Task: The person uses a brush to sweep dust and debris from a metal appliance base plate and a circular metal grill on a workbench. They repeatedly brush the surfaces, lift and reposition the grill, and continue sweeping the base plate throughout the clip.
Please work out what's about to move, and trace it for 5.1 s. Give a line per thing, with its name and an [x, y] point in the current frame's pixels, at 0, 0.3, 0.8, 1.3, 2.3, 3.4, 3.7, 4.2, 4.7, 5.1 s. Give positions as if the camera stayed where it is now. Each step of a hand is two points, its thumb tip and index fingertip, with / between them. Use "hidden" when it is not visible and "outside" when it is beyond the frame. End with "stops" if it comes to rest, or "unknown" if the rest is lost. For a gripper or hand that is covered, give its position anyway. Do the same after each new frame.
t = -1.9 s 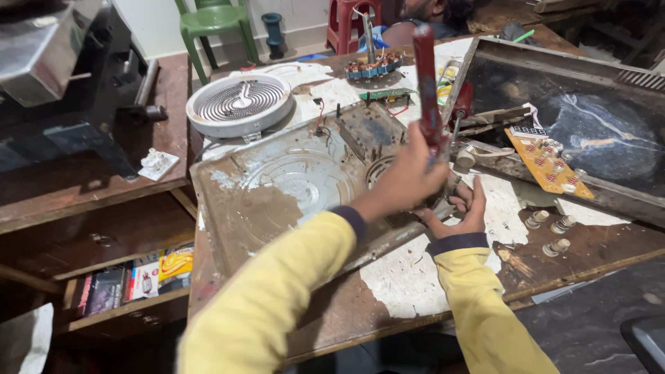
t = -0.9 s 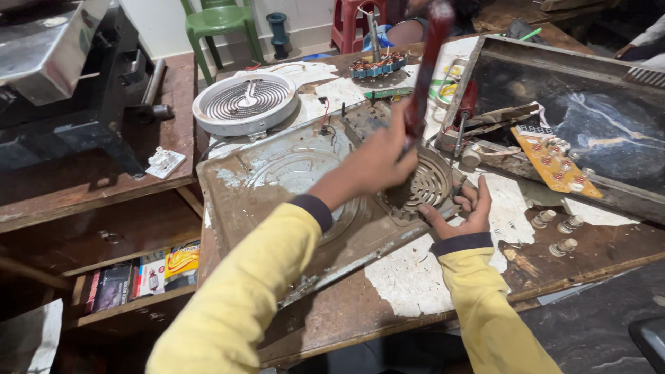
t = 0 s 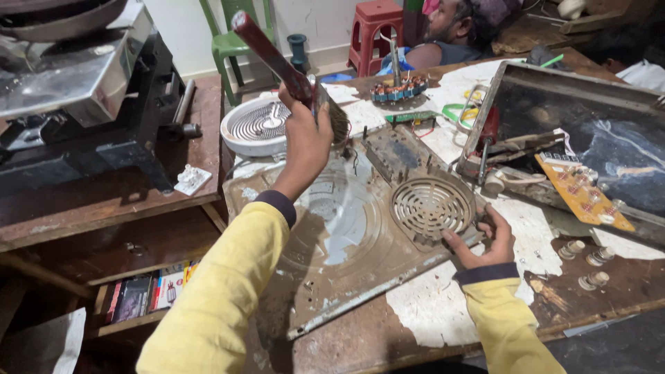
red-handled paintbrush: [298, 86] [328, 87] [324, 131] [331, 134] [356, 166] [361, 182] [350, 193] [348, 202] [306, 209] [301, 230]
left hand: [322, 105]/[286, 78] [346, 104]/[317, 82] [346, 153]/[319, 134] [359, 158]/[333, 136] [361, 212]/[341, 156] [374, 223]/[357, 172] [350, 231]/[333, 176] [332, 249]/[335, 194] [316, 253]/[300, 189] [297, 281]/[290, 209]
right hand: [446, 236]/[491, 208] [442, 230]/[485, 200] [442, 232]/[484, 205] [445, 241]/[488, 213] [449, 242]/[493, 215] [446, 242]/[488, 219] [445, 238]/[486, 215] [444, 241]/[483, 218] [446, 244]/[482, 221] [463, 240]/[487, 222]

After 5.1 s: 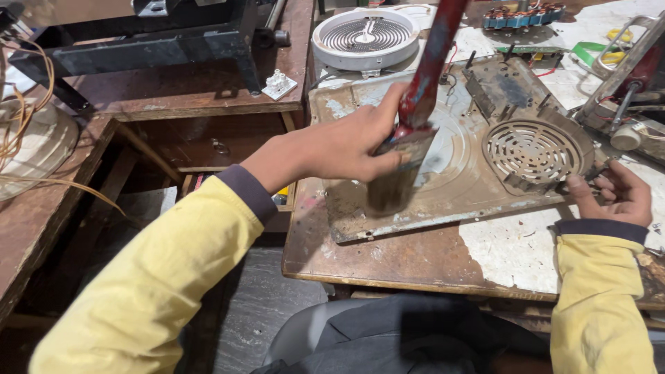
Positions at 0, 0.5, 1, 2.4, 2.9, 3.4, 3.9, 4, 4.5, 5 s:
red-handled paintbrush: [416, 109] [383, 83] [367, 103] [318, 97] [318, 100] [252, 70] [211, 96] [215, 101] [191, 124] [276, 72]
left hand: [400, 159]/[406, 87] [398, 121]/[380, 61] [387, 147]/[371, 89] [327, 123]/[298, 74] [333, 127]/[304, 89] [279, 81]/[244, 58] [242, 102]/[219, 103] [244, 107]/[230, 108] [214, 111]/[199, 120] [291, 71]/[283, 79]
right hand: [571, 186]/[610, 172] [575, 186]/[609, 173] [576, 184]/[609, 172] [568, 171]/[601, 156] [571, 172]/[604, 157] [575, 178]/[608, 162] [573, 171]/[610, 155] [574, 174]/[605, 158] [572, 169]/[607, 152] [582, 182]/[614, 169]

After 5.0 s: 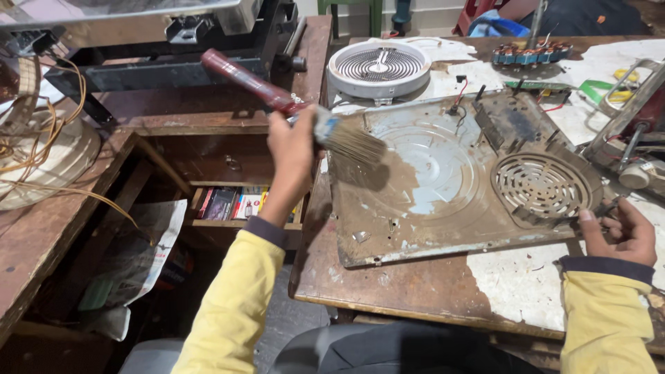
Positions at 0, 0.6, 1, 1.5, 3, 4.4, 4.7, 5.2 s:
red-handled paintbrush: [296, 109] [374, 75] [372, 40] [372, 49] [358, 61] stops
left hand: [310, 109]/[302, 115] [386, 67]/[361, 69] [390, 37]/[342, 30] [399, 44]/[356, 22] [436, 123]/[446, 71] [326, 168]/[305, 136] [325, 174]/[303, 141] [327, 162]/[307, 161]
right hand: [586, 223]/[617, 212] [581, 209]/[613, 198] [575, 198]/[610, 183] [568, 194]/[601, 182] [582, 222]/[617, 201] [613, 229]/[629, 219] [622, 234]/[629, 224] [626, 236]/[623, 228]

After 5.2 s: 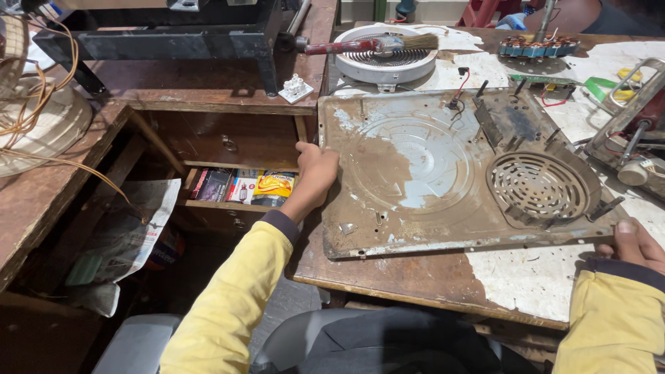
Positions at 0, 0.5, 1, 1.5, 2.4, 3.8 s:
dusty metal base plate with round grill: [452, 170] [452, 171] [452, 171] [451, 158] [430, 178] [423, 218]
round white heating element with coil: [384, 54] [384, 54] [384, 54] [384, 54] [384, 54] [371, 59]
left hand: [331, 149]/[310, 147] [334, 153]/[315, 148] [327, 147]/[308, 134] [316, 135]/[296, 121] [301, 145]/[286, 133] [361, 68]/[318, 51]
right hand: [625, 234]/[621, 226] [616, 218]/[613, 232] [609, 225]/[590, 238] [609, 234]/[606, 240] [604, 251]/[595, 260] [592, 273]/[587, 282]

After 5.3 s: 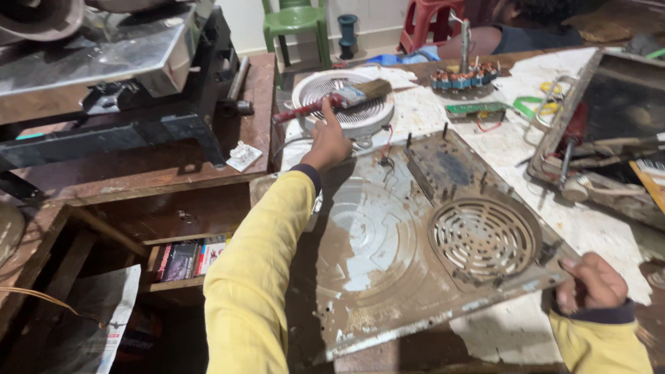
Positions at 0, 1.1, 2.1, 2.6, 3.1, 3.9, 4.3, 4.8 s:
dusty metal base plate with round grill: [400, 237] [388, 232] [376, 230] [354, 239] [369, 233] [379, 203] [380, 206] [364, 190]
left hand: [352, 142]/[323, 87] [277, 206]/[252, 180] [239, 212]/[210, 196] [225, 218]/[199, 206] [234, 186]/[217, 177] [491, 262]/[514, 243] [491, 258]/[496, 242] [438, 233]/[424, 196]
right hand: [574, 265]/[575, 275] [561, 252]/[554, 226] [546, 273]/[527, 244] [509, 298]/[494, 271] [536, 282]/[525, 252] [527, 238]/[520, 229] [524, 229]/[516, 226] [503, 201]/[489, 204]

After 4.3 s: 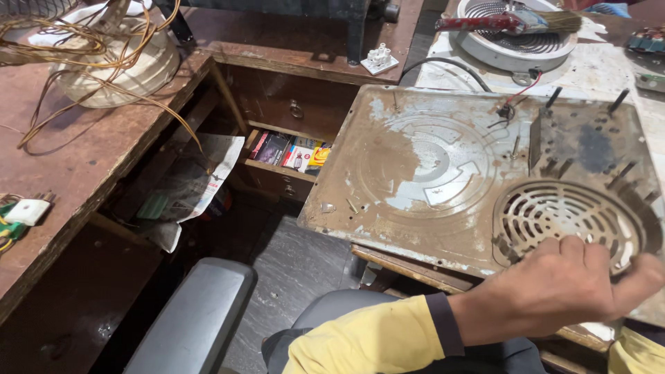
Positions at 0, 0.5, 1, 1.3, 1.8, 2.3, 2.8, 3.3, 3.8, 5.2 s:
dusty metal base plate with round grill: [478, 177] [478, 151] [426, 124] [394, 109] [332, 125] [320, 148] [330, 146] [338, 138] [332, 141] [319, 141]
left hand: [607, 267]/[628, 252] [573, 213]/[584, 166] [432, 187]/[398, 152] [395, 169]/[355, 149] [349, 194]/[306, 189] [331, 223]/[297, 217] [334, 222]/[300, 215] [334, 209]/[299, 200] [331, 220]/[302, 213] [329, 221]/[293, 215]
right hand: [635, 264]/[624, 258] [634, 221]/[609, 220] [488, 94]/[482, 53] [401, 86]/[415, 46] [317, 117]/[303, 54] [308, 162]/[296, 129] [319, 160]/[310, 137] [328, 148]/[331, 141] [316, 162]/[316, 153] [318, 162]/[317, 155]

